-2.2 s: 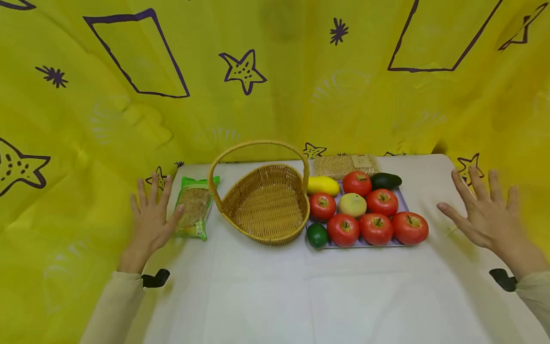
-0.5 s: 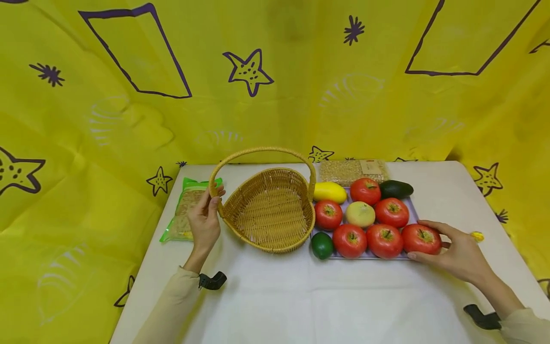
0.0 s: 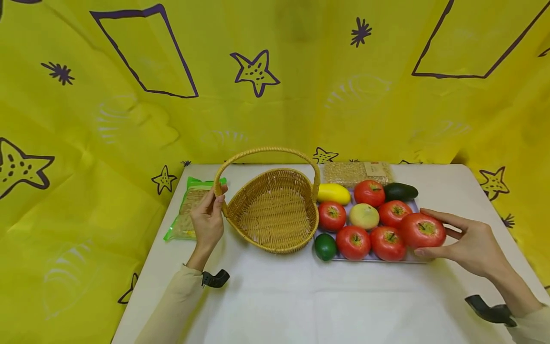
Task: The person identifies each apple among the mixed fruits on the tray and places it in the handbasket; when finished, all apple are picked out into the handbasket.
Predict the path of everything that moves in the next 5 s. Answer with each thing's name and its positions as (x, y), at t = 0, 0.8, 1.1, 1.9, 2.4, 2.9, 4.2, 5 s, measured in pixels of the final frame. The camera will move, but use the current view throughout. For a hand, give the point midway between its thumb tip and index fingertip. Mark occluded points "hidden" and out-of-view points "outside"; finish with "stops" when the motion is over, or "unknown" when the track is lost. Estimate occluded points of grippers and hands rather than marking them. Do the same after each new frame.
red apple: (423, 232) (339, 219) (317, 216) (265, 201) (259, 193) (258, 197) stops
right hand: (425, 231) (342, 220) (319, 216) (267, 201) (259, 195) (260, 197) (259, 198) (317, 219)

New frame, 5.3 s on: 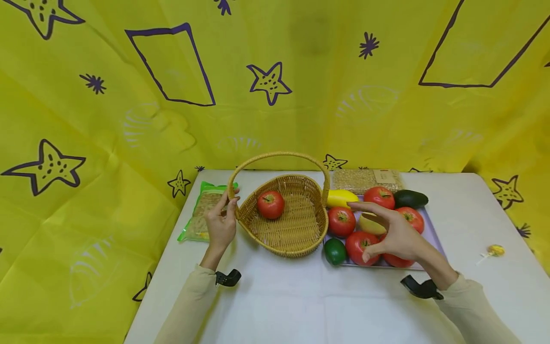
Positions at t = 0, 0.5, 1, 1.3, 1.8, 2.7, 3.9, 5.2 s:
red apple: (398, 261) (398, 261) (398, 261) (398, 261) (398, 261) (405, 251) (333, 218) (288, 192)
right hand: (360, 230) (398, 238) (411, 249) (407, 253) (402, 253) (410, 249) (339, 217) (290, 192)

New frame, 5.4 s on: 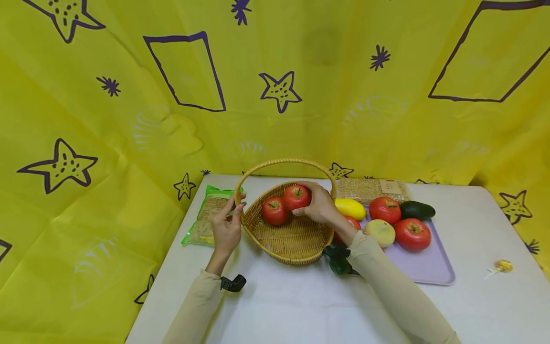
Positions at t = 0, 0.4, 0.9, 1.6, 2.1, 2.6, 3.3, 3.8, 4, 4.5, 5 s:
right hand: (299, 197) (300, 196) (299, 197) (300, 202) (297, 203) (327, 220) (407, 220) (424, 233) (422, 234) (421, 242) (413, 240)

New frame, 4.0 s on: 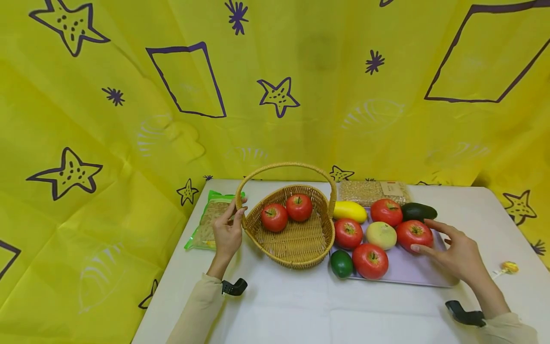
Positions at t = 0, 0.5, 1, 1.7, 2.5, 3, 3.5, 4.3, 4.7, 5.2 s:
red apple: (415, 236) (415, 242) (415, 243) (409, 230) (353, 223) (326, 222) (301, 223) (283, 234) (279, 237) (280, 241)
right hand: (424, 236) (423, 243) (415, 242) (415, 228) (357, 219) (329, 222) (303, 223) (284, 236) (281, 237) (282, 242)

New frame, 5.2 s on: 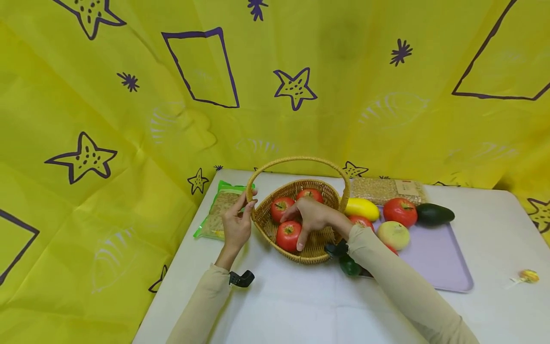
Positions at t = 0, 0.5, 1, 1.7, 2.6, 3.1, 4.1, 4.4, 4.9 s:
right hand: (292, 236) (294, 238) (296, 236) (299, 237) (350, 231) (382, 249) (381, 264) (380, 262) (388, 255)

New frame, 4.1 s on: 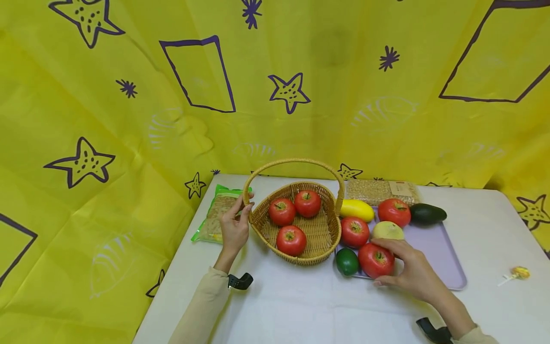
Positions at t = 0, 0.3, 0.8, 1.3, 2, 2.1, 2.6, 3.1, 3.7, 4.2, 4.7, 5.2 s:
red apple: (376, 260) (377, 260) (379, 252) (371, 240) (339, 228) (333, 227) (310, 225) (306, 223) (315, 225) (317, 231) (315, 237) (316, 237)
right hand: (376, 263) (375, 261) (382, 254) (372, 240) (342, 228) (336, 227) (313, 224) (307, 222) (317, 226) (320, 231) (317, 237) (317, 237)

